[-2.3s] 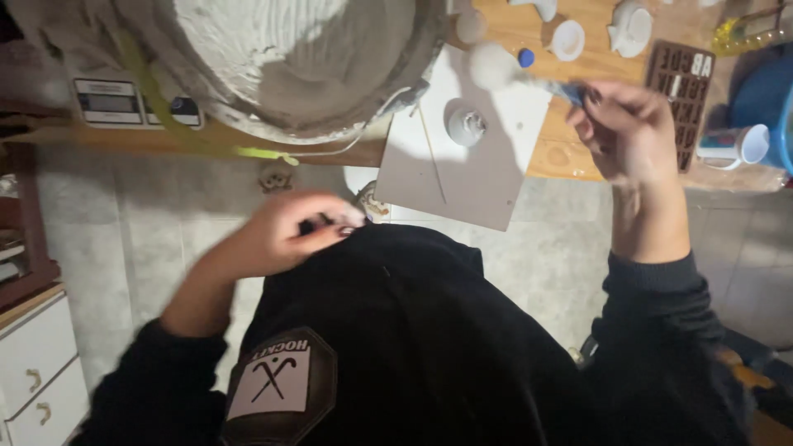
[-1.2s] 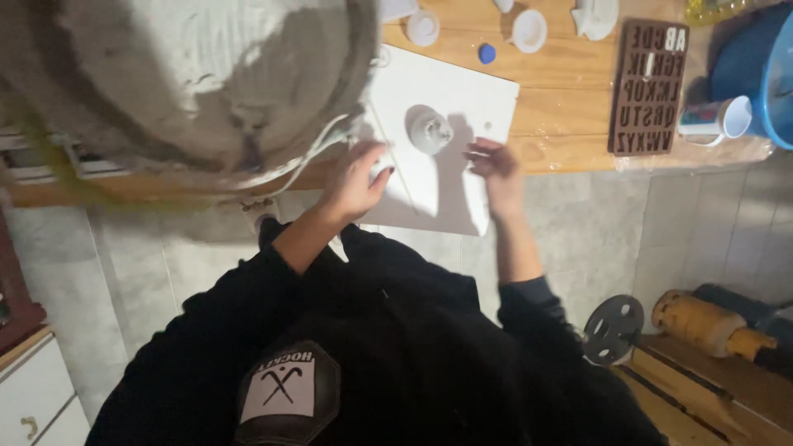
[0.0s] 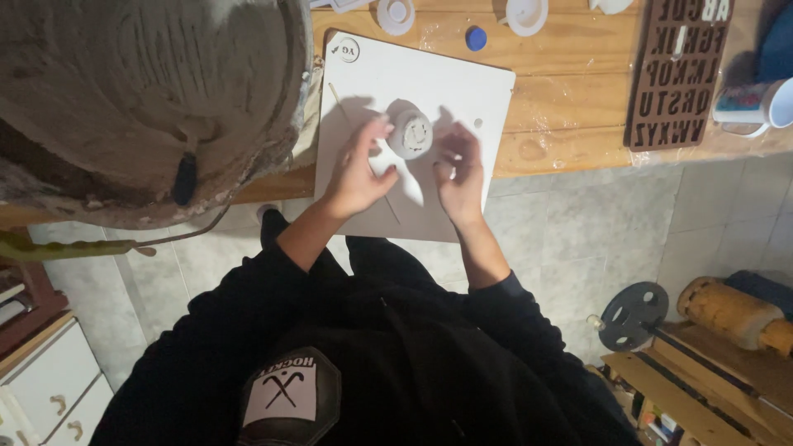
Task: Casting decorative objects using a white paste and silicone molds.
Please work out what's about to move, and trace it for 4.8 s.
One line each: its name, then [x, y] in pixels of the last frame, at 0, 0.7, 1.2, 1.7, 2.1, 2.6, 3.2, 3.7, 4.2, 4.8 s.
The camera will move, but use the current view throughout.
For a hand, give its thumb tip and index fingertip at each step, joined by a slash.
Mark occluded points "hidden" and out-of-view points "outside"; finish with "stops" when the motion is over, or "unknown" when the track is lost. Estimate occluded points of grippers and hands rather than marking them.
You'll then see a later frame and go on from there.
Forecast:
round translucent silicone mold: [410, 131] [411, 131] [410, 129] [403, 131] [400, 125] [399, 123] [399, 131] [400, 134] [389, 128] [416, 144]
left hand: [391, 162]/[376, 109] [398, 160]/[390, 90] [398, 156]/[394, 99] [389, 156]/[393, 100] [386, 159]/[381, 104] [390, 146]/[378, 89] [391, 157]/[383, 92] [386, 148]/[388, 83] [379, 144]/[374, 80] [399, 158]/[402, 101]
right hand: [441, 163]/[457, 122] [420, 168]/[444, 115] [408, 162]/[430, 120] [405, 163]/[426, 118] [404, 163]/[426, 112] [400, 152]/[419, 116] [404, 158]/[421, 117] [398, 171]/[418, 129] [399, 151]/[411, 114] [420, 162]/[437, 115]

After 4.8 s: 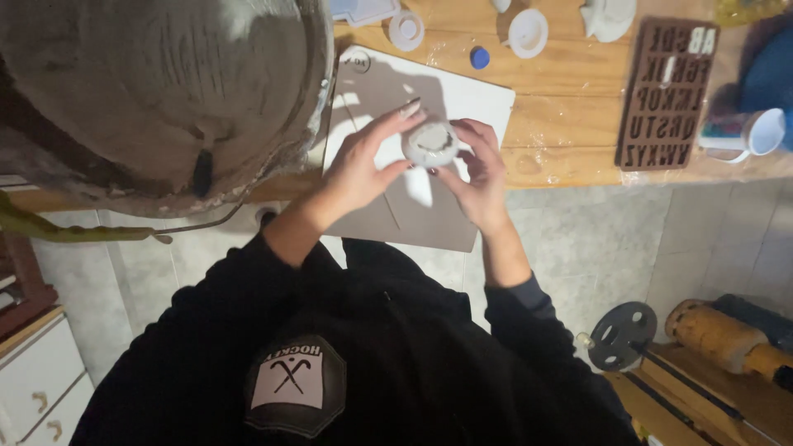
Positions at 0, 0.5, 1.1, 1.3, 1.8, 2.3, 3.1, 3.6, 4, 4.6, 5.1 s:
round translucent silicone mold: [431, 144] [504, 209] [280, 237] [187, 213] [295, 199] [343, 216] [304, 214] [269, 159] [278, 155] [301, 180] [300, 166]
thin wooden stick: [387, 201] [387, 201] [387, 201] [387, 201] [589, 182] [420, 312] [497, 314] [485, 177] [492, 217] [373, 307] [353, 304]
left hand: [411, 165]/[417, 111] [452, 216]/[466, 205] [199, 258]/[279, 192] [94, 251]/[178, 168] [193, 215]/[281, 148] [240, 232]/[335, 171] [195, 229]/[277, 136] [184, 176]/[261, 116] [196, 173]/[267, 112] [218, 202]/[297, 140] [232, 202]/[289, 135]
right hand: [430, 169]/[448, 127] [505, 256]/[541, 183] [406, 174]/[407, 150] [406, 160]/[414, 155] [567, 198]/[569, 196] [453, 351]/[465, 374] [535, 286]/[550, 281] [527, 154]/[530, 151] [543, 172]/[542, 173] [422, 259]/[426, 257] [396, 256]/[399, 247]

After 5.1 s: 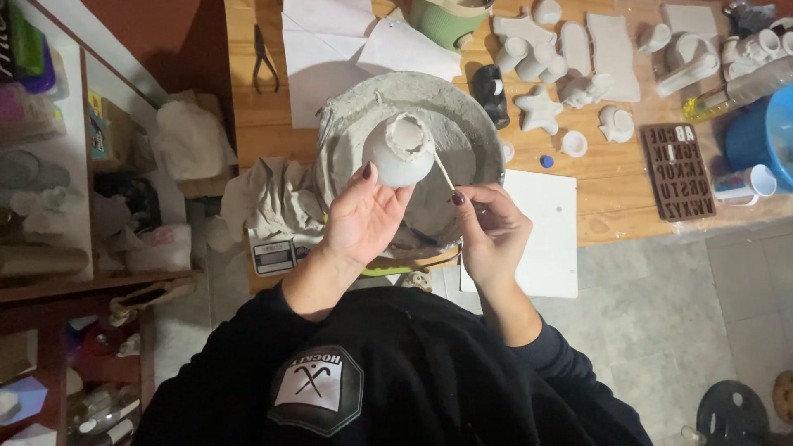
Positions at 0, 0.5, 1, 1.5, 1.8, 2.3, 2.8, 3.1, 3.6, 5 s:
round translucent silicone mold: [400, 150] [394, 150] [387, 146] [393, 153] [391, 150] [403, 160] [400, 170] [357, 158] [335, 162] [407, 175]
spoon with dark blue handle: [419, 234] [419, 234] [419, 234] [419, 234] [419, 234] [419, 234] [419, 234] [419, 234] [387, 209] [511, 174]
thin wooden stick: [445, 173] [490, 200] [487, 153] [492, 175] [505, 167] [468, 250] stops
left hand: [369, 167]/[392, 140] [361, 163]/[384, 137] [354, 164]/[380, 137] [357, 162]/[386, 138] [354, 162]/[384, 140] [371, 180]/[391, 158] [372, 190]/[387, 163] [331, 176]/[348, 151] [306, 182]/[321, 153] [366, 166]/[398, 146]
right hand: [457, 197]/[458, 191] [508, 194]/[508, 188] [517, 167]/[515, 168] [517, 183]/[520, 183] [532, 172]/[536, 174] [564, 181]/[561, 180] [528, 183]/[529, 183] [428, 208]/[429, 203] [420, 219]/[426, 212] [627, 146]/[612, 129]

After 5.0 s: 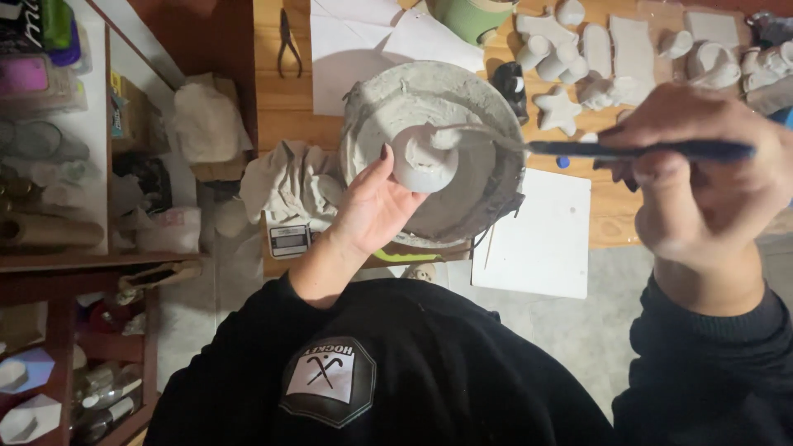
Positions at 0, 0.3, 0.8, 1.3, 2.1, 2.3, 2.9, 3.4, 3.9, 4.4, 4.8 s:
round translucent silicone mold: [425, 159] [424, 163] [421, 163] [429, 161] [431, 167] [430, 164] [413, 155] [428, 162] [443, 176] [449, 193] [451, 190]
spoon with dark blue handle: [564, 147] [538, 181] [539, 184] [518, 195] [547, 188] [558, 191] [544, 131] [455, 212] stops
left hand: [385, 146]/[418, 128] [384, 151]/[421, 137] [382, 156]/[411, 141] [393, 163]/[419, 145] [396, 163]/[418, 151] [398, 170]/[419, 154] [385, 168]/[405, 138] [396, 168]/[419, 138] [407, 178]/[434, 155] [407, 176]/[450, 161] [417, 192]/[449, 165]
right hand: [665, 137]/[650, 119] [597, 184]/[602, 162] [599, 204]/[606, 189] [577, 233]/[593, 199] [603, 221]/[612, 199] [607, 225]/[611, 210] [604, 129]/[596, 130] [455, 194]/[467, 157] [557, 205]/[515, 128] [443, 245]/[498, 131] [433, 228]/[498, 141]

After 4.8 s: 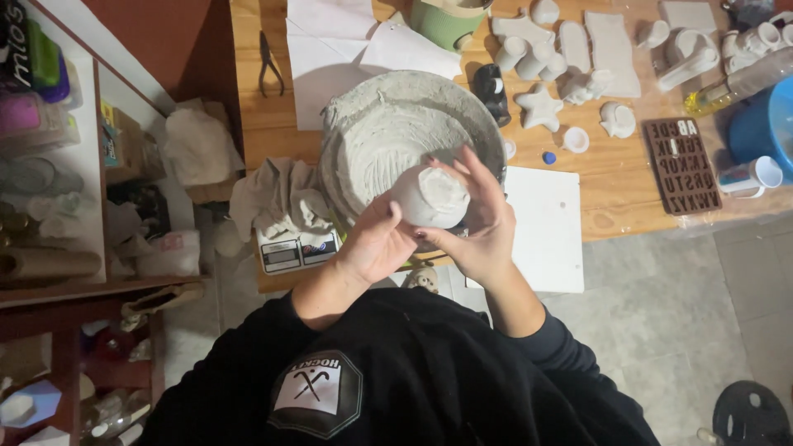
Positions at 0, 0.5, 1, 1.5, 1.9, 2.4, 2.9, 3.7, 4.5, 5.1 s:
round translucent silicone mold: [430, 197] [439, 206] [446, 200] [447, 208] [446, 205] [446, 207] [469, 224] [447, 231] [436, 215] [438, 216]
left hand: [396, 203]/[428, 174] [400, 205]/[432, 181] [407, 218]/[439, 202] [400, 212]/[443, 193] [402, 215]/[444, 188] [404, 216]/[438, 202] [427, 227]/[452, 211] [433, 248]/[433, 220] [427, 235]/[425, 203] [432, 239]/[423, 205]
right hand: [415, 236]/[469, 145] [414, 242]/[475, 140] [424, 254]/[470, 131] [422, 244]/[477, 124] [411, 252]/[476, 129] [423, 248]/[473, 128] [458, 269]/[491, 174] [443, 251]/[463, 215] [442, 243]/[457, 210] [450, 238]/[457, 205]

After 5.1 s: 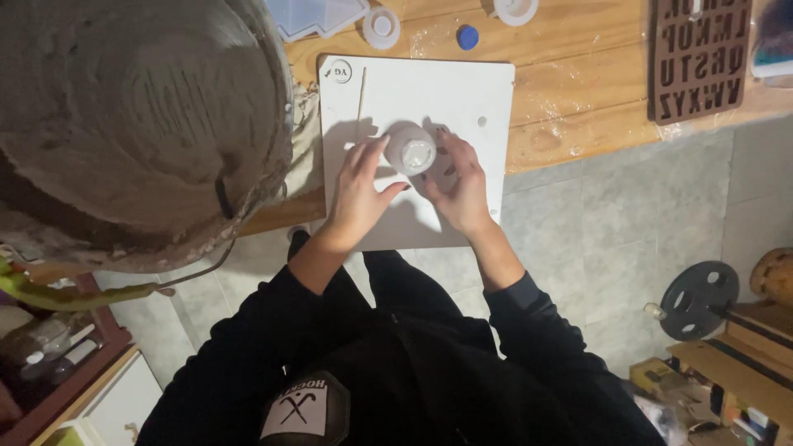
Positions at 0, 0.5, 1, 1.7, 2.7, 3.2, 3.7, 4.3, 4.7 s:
round translucent silicone mold: [410, 150] [409, 149] [410, 148] [410, 150] [413, 153] [404, 154] [414, 153] [552, 197] [659, 305]
left hand: [403, 182]/[386, 136] [404, 173]/[391, 132] [399, 175]/[394, 132] [405, 176]/[392, 136] [403, 188]/[384, 152] [402, 178]/[387, 137] [404, 176]/[396, 133] [521, 252]/[517, 144] [593, 360]/[627, 226]
right hand: [429, 180]/[439, 132] [421, 175]/[433, 135] [414, 178]/[431, 136] [425, 178]/[434, 138] [433, 179]/[438, 133] [417, 182]/[425, 142] [426, 181]/[435, 140] [572, 280]/[679, 274] outside

